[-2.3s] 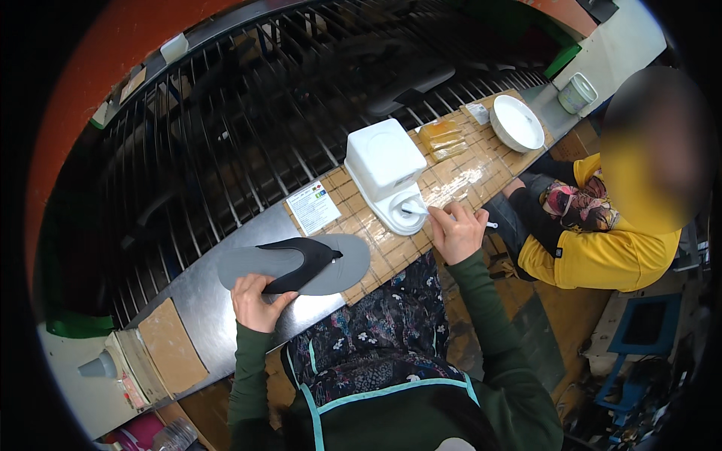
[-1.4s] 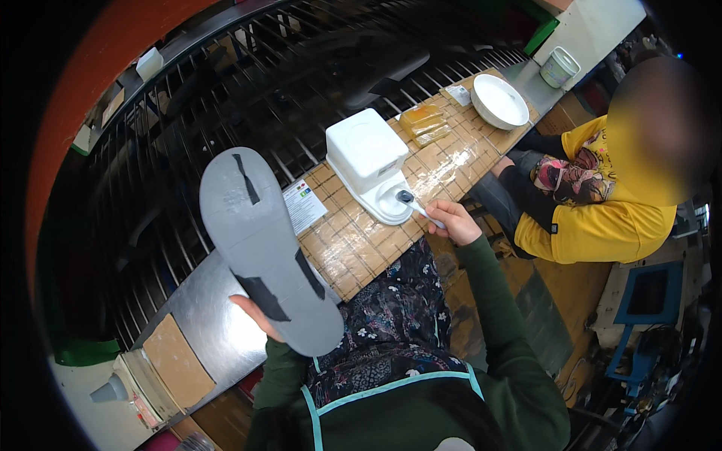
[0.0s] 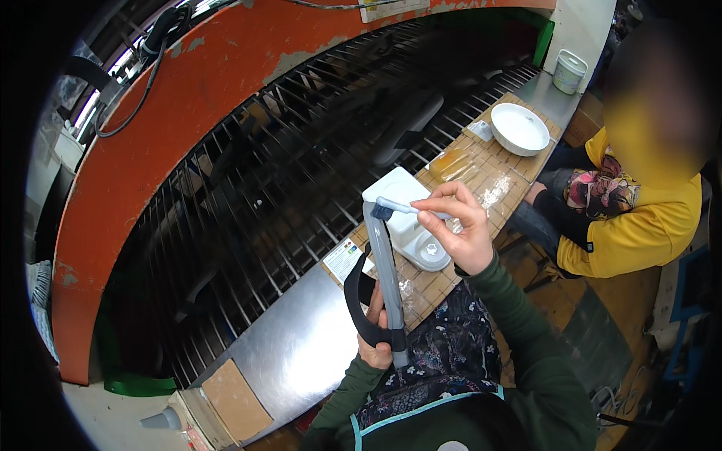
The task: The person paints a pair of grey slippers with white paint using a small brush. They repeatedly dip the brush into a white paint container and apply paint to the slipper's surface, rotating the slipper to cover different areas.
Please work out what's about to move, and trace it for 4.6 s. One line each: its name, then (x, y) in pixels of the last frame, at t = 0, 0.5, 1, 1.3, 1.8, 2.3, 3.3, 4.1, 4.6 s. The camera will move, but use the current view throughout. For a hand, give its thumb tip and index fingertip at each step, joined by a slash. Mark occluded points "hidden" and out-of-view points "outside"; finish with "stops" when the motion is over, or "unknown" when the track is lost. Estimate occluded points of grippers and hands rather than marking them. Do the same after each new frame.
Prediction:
light blue toothbrush with dark bristles: (415, 211) (423, 220) (420, 229) (419, 233) (417, 218) (420, 204) (419, 230) (415, 217) (412, 234)
left hand: (379, 347)/(375, 292) (383, 345)/(386, 300) (373, 340)/(380, 292) (370, 335)/(378, 288) (367, 333)/(371, 288) (369, 336)/(372, 289) (363, 323)/(374, 282) (361, 319)/(370, 279) (370, 313)/(373, 280)
right hand: (420, 219)/(415, 206) (425, 226)/(419, 213) (424, 233)/(417, 223) (423, 236)/(417, 225) (420, 224)/(415, 212) (425, 212)/(420, 199) (427, 232)/(419, 221) (421, 225)/(415, 210) (418, 239)/(411, 225)

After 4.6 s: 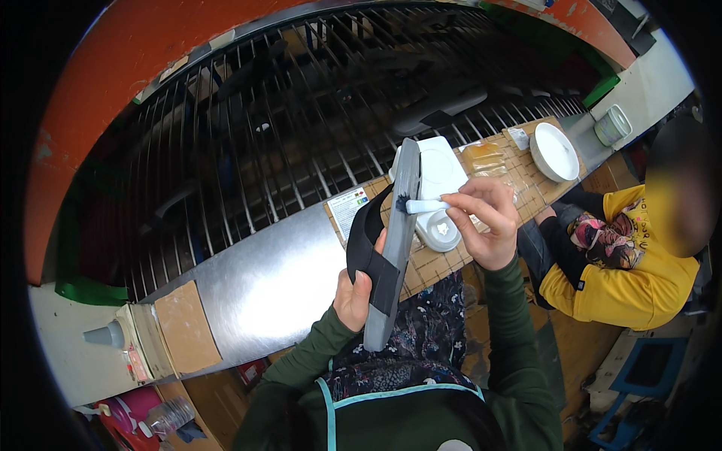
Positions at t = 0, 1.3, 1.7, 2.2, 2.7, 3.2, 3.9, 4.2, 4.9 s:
grey flip-flop with black strap: (394, 245) (379, 236) (381, 245) (384, 248) (375, 243) (361, 230) (374, 234) stops
light blue toothbrush with dark bristles: (443, 205) (424, 232) (422, 221) (442, 203) (419, 261) (414, 273) (416, 245) (419, 242) (418, 252)
left hand: (372, 273)/(382, 239) (336, 252)/(363, 208) (310, 242)/(367, 215) (310, 245)/(369, 219) (308, 238)/(367, 218) (311, 242)/(341, 194) (342, 255)/(361, 207) (342, 254)/(357, 207) (340, 247)/(359, 201)
right hand: (446, 213)/(447, 196) (428, 239)/(425, 223) (428, 227)/(426, 212) (443, 212)/(445, 198) (428, 259)/(427, 243) (415, 281)/(413, 266) (417, 254)/(420, 239) (420, 250)/(424, 233) (419, 260)/(420, 245)

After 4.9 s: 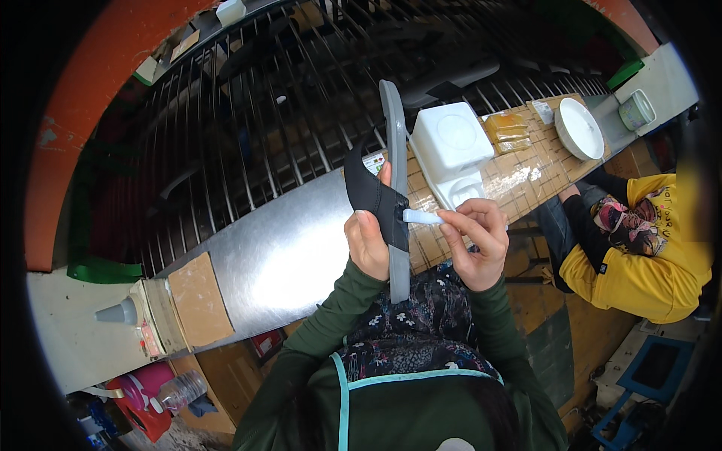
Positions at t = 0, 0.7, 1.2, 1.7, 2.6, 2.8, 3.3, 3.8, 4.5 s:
grey flip-flop with black strap: (395, 194) (386, 186) (392, 193) (367, 197) (379, 187) (383, 182) (386, 186) (389, 186) (393, 182)
light blue toothbrush with dark bristles: (440, 220) (434, 230) (433, 231) (462, 252) (480, 237) (476, 248) (463, 238) (464, 224) (462, 219)
left hand: (358, 210)/(379, 165) (344, 197)/(368, 153) (327, 186)/(370, 147) (302, 193)/(353, 168) (406, 242)/(343, 142) (416, 246)/(356, 138) (415, 270)/(368, 155) (413, 271)/(374, 156) (414, 270)/(376, 143)
right hand: (441, 229)/(442, 212) (435, 240)/(436, 223) (432, 235)/(431, 219) (463, 256)/(462, 244) (482, 241)/(480, 231) (478, 253)/(478, 239) (466, 246)/(466, 233) (467, 235)/(468, 216) (469, 229)/(463, 211)

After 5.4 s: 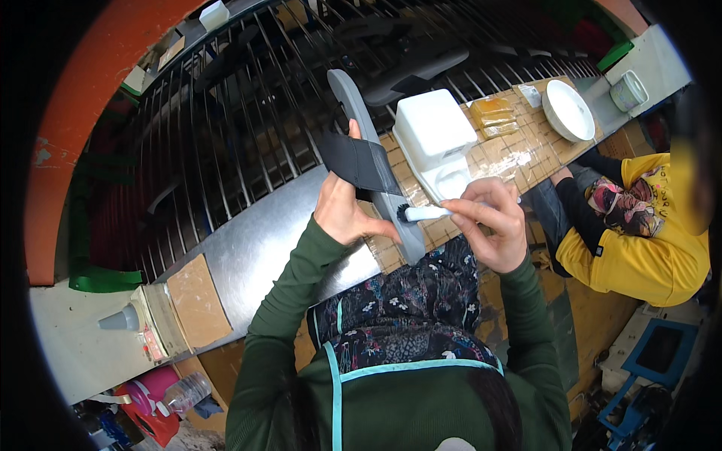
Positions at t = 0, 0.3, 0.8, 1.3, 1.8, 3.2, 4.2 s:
grey flip-flop with black strap: (372, 169) (369, 161) (365, 154) (361, 147) (359, 151) (403, 203) (408, 213)
light blue toothbrush with dark bristles: (447, 211) (446, 208) (446, 203) (446, 185) (432, 160) (422, 166) (430, 179)
left hand: (398, 252)/(350, 124) (395, 232)/(348, 117) (389, 209)/(336, 106) (374, 165)/(327, 103) (350, 147)/(366, 129) (337, 162)/(415, 174) (342, 168)/(422, 182)
right hand: (454, 218)/(448, 202) (452, 215)/(447, 199) (452, 210)/(447, 193) (451, 194)/(444, 174) (439, 169)/(432, 149) (433, 173)/(419, 157) (442, 184)/(428, 169)

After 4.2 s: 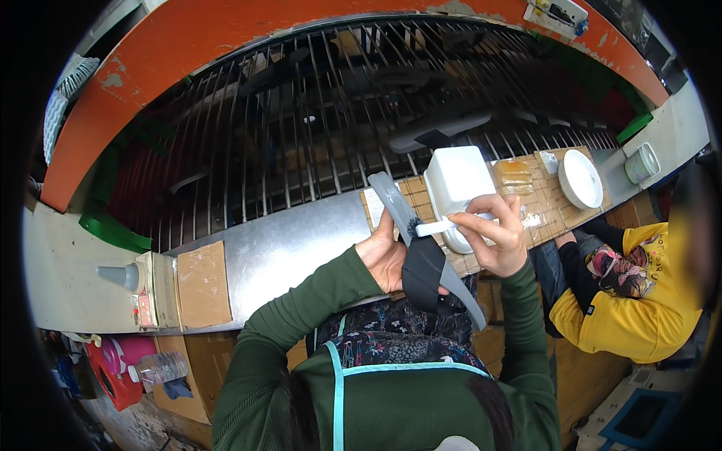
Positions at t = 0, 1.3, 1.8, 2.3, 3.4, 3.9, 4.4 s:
grey flip-flop with black strap: (426, 250) (429, 257) (424, 252) (419, 263) (406, 212) (356, 207) (361, 214)
light blue toothbrush with dark bristles: (452, 223) (458, 230) (457, 209) (437, 192) (490, 291) (493, 256) (493, 244)
left hand: (378, 200)/(443, 226) (388, 202)/(443, 231) (416, 225)/(442, 222) (414, 218)/(437, 209) (308, 208)/(375, 188) (332, 218)/(329, 196) (338, 227)/(332, 199)
right hand: (461, 230)/(453, 214) (464, 233)/(457, 222) (459, 217)/(455, 201) (452, 203)/(446, 187) (471, 280)/(488, 246) (494, 262)/(494, 259) (491, 247)/(494, 242)

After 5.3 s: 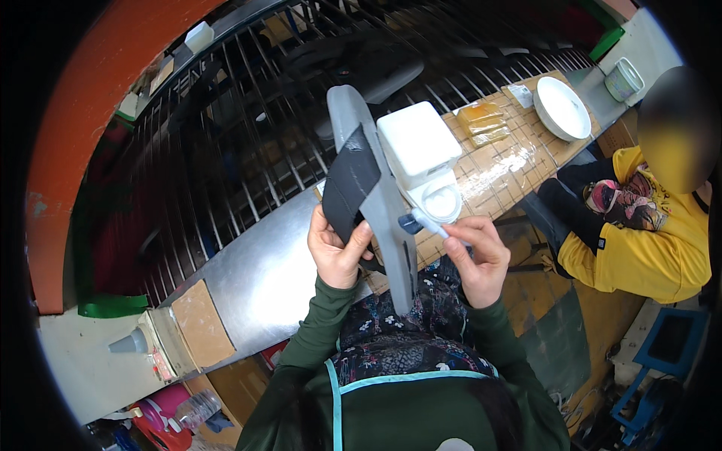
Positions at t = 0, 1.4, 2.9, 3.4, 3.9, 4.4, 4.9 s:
grey flip-flop with black strap: (372, 197) (393, 218) (382, 205) (369, 195) (361, 186) (368, 196) (339, 175)
light blue toothbrush with dark bristles: (442, 232) (448, 193) (440, 216) (433, 224) (429, 242) (428, 205) (441, 243)
left hand: (367, 220)/(345, 203) (390, 257)/(368, 238) (375, 237)/(354, 215) (363, 219)/(341, 199) (353, 206)/(332, 190) (358, 212)/(328, 182) (351, 202)/(317, 187)
right hand: (442, 242)/(445, 224) (450, 205)/(453, 187) (446, 222)/(443, 206) (436, 232)/(434, 214) (432, 247)/(429, 230) (434, 213)/(431, 199) (445, 250)/(442, 235)

